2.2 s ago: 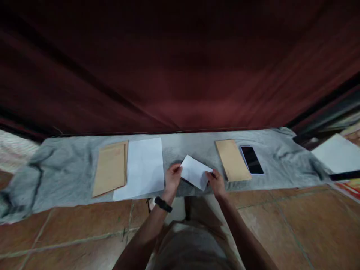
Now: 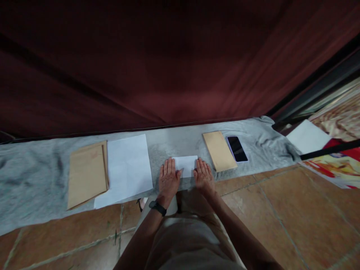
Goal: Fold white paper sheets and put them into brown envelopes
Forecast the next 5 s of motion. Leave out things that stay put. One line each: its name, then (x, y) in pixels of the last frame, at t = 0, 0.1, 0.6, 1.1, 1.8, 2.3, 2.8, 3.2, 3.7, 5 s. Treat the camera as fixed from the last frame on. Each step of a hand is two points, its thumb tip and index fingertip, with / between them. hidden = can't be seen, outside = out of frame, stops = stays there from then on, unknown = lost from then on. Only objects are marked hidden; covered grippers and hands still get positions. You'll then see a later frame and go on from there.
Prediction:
folded white paper: (185, 167) (185, 166) (186, 166) (186, 169) (191, 161) stops
brown envelope: (87, 175) (87, 175) (87, 175) (87, 175) (87, 176) (82, 175) (90, 173) (136, 168) (147, 171) (157, 178)
left hand: (179, 171)/(173, 160) (180, 171)/(174, 160) (181, 172)/(174, 160) (179, 173)/(175, 163) (85, 185)/(57, 190) (75, 191)/(64, 199) (90, 189)/(79, 196) (150, 177)/(143, 177) (163, 181)/(157, 180) (176, 202)/(175, 201)
right hand: (196, 172)/(197, 161) (197, 172)/(198, 161) (194, 183)/(195, 170) (196, 164)/(199, 160) (198, 165)/(199, 162) (199, 165)/(200, 161) (199, 164)/(201, 160) (196, 171)/(203, 157) (177, 174)/(176, 169) (177, 182)/(175, 181)

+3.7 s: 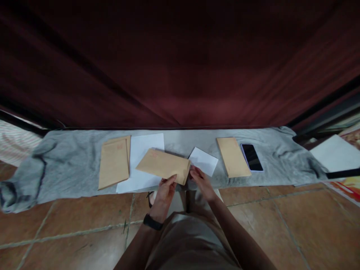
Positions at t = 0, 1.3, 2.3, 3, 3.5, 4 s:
brown envelope: (163, 166) (171, 173) (174, 178) (191, 195) (190, 203) (196, 205)
left hand: (177, 177)/(172, 175) (188, 198)/(187, 197) (176, 189)/(182, 167) (188, 206)/(202, 185) (187, 211)/(205, 196) (190, 214)/(208, 199)
right hand: (191, 172)/(189, 167) (190, 179)/(187, 178) (196, 177)/(193, 174) unknown

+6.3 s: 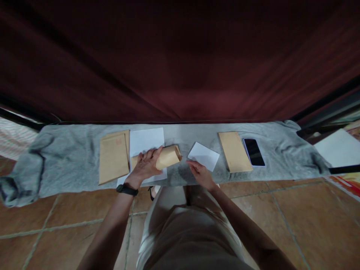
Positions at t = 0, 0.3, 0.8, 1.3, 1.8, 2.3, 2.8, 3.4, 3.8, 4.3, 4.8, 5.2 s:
left hand: (160, 171)/(161, 148) (161, 171)/(160, 147) (185, 174)/(187, 154) (198, 159)/(195, 148) (196, 167)/(194, 157) (200, 182)/(203, 168) (202, 187)/(201, 170) (200, 186)/(200, 172) (199, 185)/(198, 173) (200, 182)/(200, 169) (199, 184)/(197, 170) (196, 177)/(195, 168)
right hand: (191, 167)/(185, 163) (198, 172)/(192, 165) (213, 167)/(215, 158) (214, 168)/(218, 158) (213, 167)/(213, 157) (201, 178)/(198, 166) (209, 181)/(210, 168) (195, 172)/(191, 164) (192, 165)/(189, 157) (206, 165)/(204, 156) (205, 178)/(203, 167) (210, 179)/(208, 168)

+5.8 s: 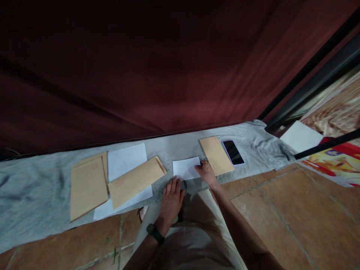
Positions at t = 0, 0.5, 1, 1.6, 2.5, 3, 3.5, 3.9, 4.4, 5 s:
folded white paper: (187, 168) (187, 165) (186, 179) (187, 172) stops
left hand: (181, 191)/(180, 181) (181, 178)/(181, 171) (179, 178)/(180, 177) (190, 196)/(192, 182) (187, 198)/(185, 183) (187, 195)/(185, 181) (189, 196)/(188, 182) (185, 198)/(182, 183) (185, 179)/(182, 168) (180, 184)/(182, 173)
right hand: (196, 167)/(197, 165) (192, 175)/(187, 170) (201, 176)/(200, 169) (199, 172)/(199, 172) (195, 191)/(193, 178) (196, 181)/(193, 171) (191, 178)/(191, 168) (195, 179)/(193, 168) (193, 179)/(192, 169) (202, 179)/(196, 168)

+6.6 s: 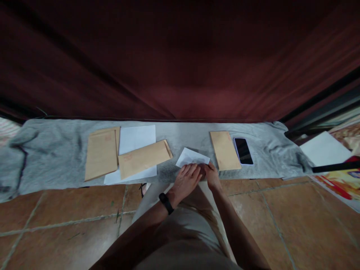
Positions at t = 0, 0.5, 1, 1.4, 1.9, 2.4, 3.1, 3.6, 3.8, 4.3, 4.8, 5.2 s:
folded white paper: (193, 160) (197, 163) (199, 162) (196, 162) (195, 162) (192, 157) (187, 155) (186, 156) (186, 156) (185, 155) (184, 156) (183, 158)
brown envelope: (145, 159) (145, 159) (145, 159) (145, 159) (144, 159) (145, 157) (150, 161) (150, 161) (150, 161) (150, 161) (151, 161) (157, 161)
left hand: (199, 175)/(200, 168) (192, 172)/(193, 162) (190, 171)/(191, 159) (184, 163)/(179, 152) (168, 167)/(163, 146) (158, 166)/(155, 143) (162, 169)/(160, 145) (161, 169)/(161, 146) (161, 169)/(161, 146) (162, 169)/(162, 146) (162, 170)/(164, 146) (167, 172)/(169, 148)

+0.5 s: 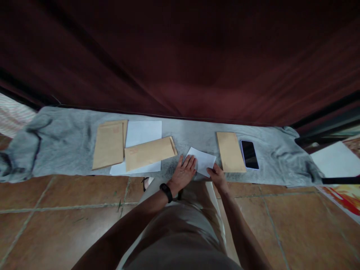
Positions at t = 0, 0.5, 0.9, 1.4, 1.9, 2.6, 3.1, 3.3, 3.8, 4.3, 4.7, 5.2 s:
folded white paper: (201, 162) (203, 161) (200, 161) (199, 161) (197, 156) (191, 153) (191, 154) (190, 154) (189, 153) (189, 154) (187, 156) (189, 159)
brown envelope: (150, 153) (150, 153) (150, 153) (150, 153) (150, 152) (155, 156) (155, 156) (155, 156) (155, 156) (156, 156) (161, 156) (165, 159)
left hand: (195, 171)/(197, 161) (194, 169)/(195, 158) (188, 161)/(184, 149) (172, 163)/(169, 142) (162, 162)/(161, 139) (165, 165)/(166, 141) (165, 165)/(167, 142) (165, 165)/(167, 142) (166, 165)/(168, 142) (166, 166)/(169, 142) (170, 168)/(174, 144) (173, 172)/(178, 148)

